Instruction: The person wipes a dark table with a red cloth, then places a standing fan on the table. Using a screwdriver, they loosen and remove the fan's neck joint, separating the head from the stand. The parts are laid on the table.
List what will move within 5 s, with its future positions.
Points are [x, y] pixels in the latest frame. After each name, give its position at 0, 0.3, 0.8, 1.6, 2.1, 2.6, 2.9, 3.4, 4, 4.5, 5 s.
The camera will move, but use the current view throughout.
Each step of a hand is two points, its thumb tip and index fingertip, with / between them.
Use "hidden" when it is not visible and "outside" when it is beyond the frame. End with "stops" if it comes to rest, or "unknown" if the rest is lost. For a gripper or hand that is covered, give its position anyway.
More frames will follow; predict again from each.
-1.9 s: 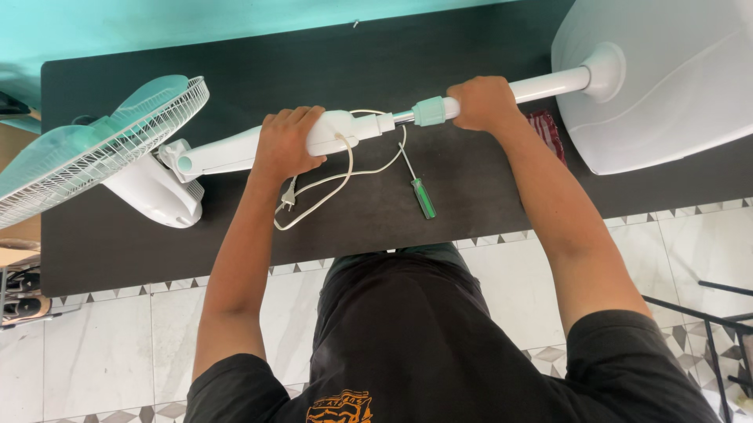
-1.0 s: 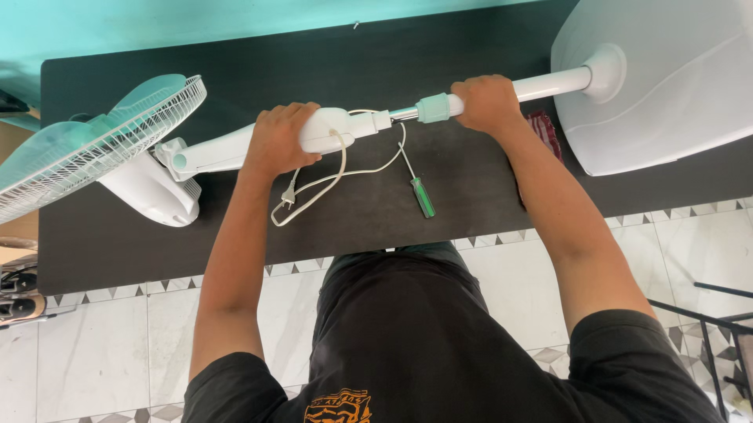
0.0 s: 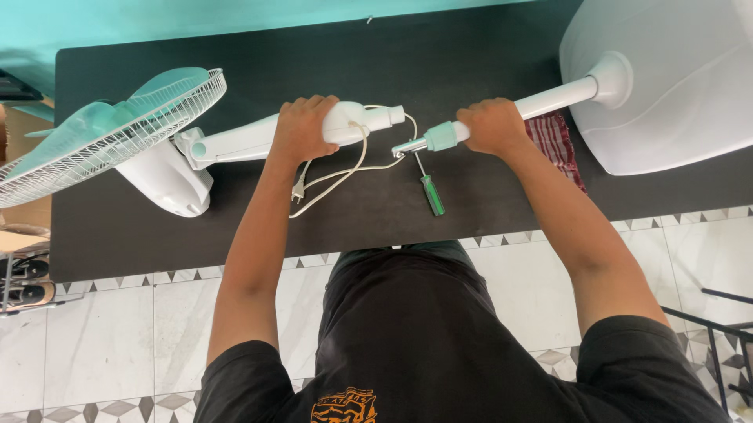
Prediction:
white fan head with teal blades, neck and cord: [159, 147] [175, 145] [188, 148] stops
white stand pole with teal collar: [501, 118] [499, 131] [502, 130] [511, 102] [501, 112] [462, 83] [394, 75] [386, 75] [375, 70] stops
white square fan base: [661, 76] [661, 77] [668, 88] [685, 90] [674, 95] [628, 71] [540, 42] [501, 45] [490, 48] stops
red striped cloth: [553, 148] [553, 148] [553, 148] [553, 148] [553, 148] [551, 174] [522, 169] stops
left hand: [334, 148]/[335, 102] [349, 164]/[355, 123] [354, 175]/[367, 134] [427, 130]/[412, 114] [421, 137]/[409, 119] [380, 105]/[368, 94] [319, 102]/[313, 92] [331, 106]/[315, 88] [326, 368]/[324, 369] [336, 354]/[335, 355] [344, 309]/[345, 308]
right hand: [462, 128]/[469, 124] [464, 141]/[468, 139] [460, 140]/[466, 136] [458, 116]/[466, 94] [651, 145]/[738, 140] [608, 115]/[682, 104] [525, 96]/[570, 86] [485, 93]/[528, 86] [442, 182]/[456, 165] [432, 207]/[438, 189] [428, 216]/[430, 198]

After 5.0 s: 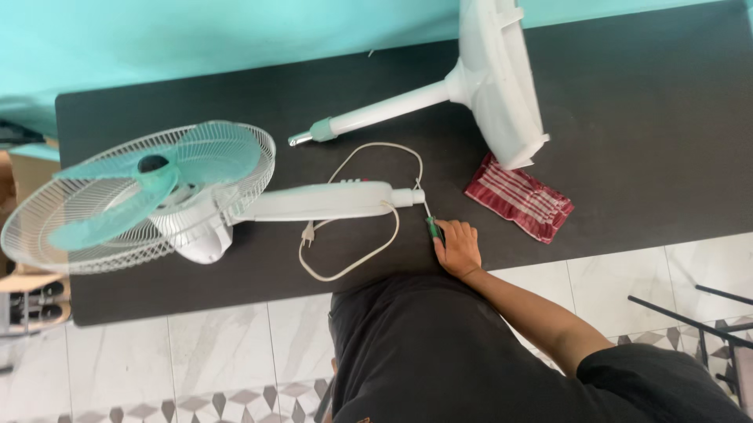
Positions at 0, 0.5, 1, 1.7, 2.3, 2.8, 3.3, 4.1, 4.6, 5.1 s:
white stand pole with teal collar: [372, 114] [372, 114] [372, 114] [372, 114] [370, 116] [368, 111] [324, 108] [346, 101] stops
white square fan base: [499, 80] [499, 80] [499, 80] [532, 61] [513, 59] [517, 61] [632, 69] [587, 96] [535, 89] [487, 85]
left hand: [353, 332]/[354, 329] [354, 334]/[352, 330] [351, 368]/[345, 358] [422, 157]/[416, 130] [441, 100]/[436, 85] [433, 95]/[441, 68] [387, 110]/[395, 91] [402, 115]/[414, 106] [444, 198]/[434, 162] [419, 133]/[432, 133]
right hand: [435, 237]/[437, 218] [432, 233]/[433, 215] [436, 220]/[440, 210] [516, 129]/[567, 92] [506, 140]/[531, 113] [511, 136]/[536, 114] [611, 117]/[639, 101] [590, 154]/[597, 144] [571, 133]/[562, 125] [507, 124]/[504, 120]

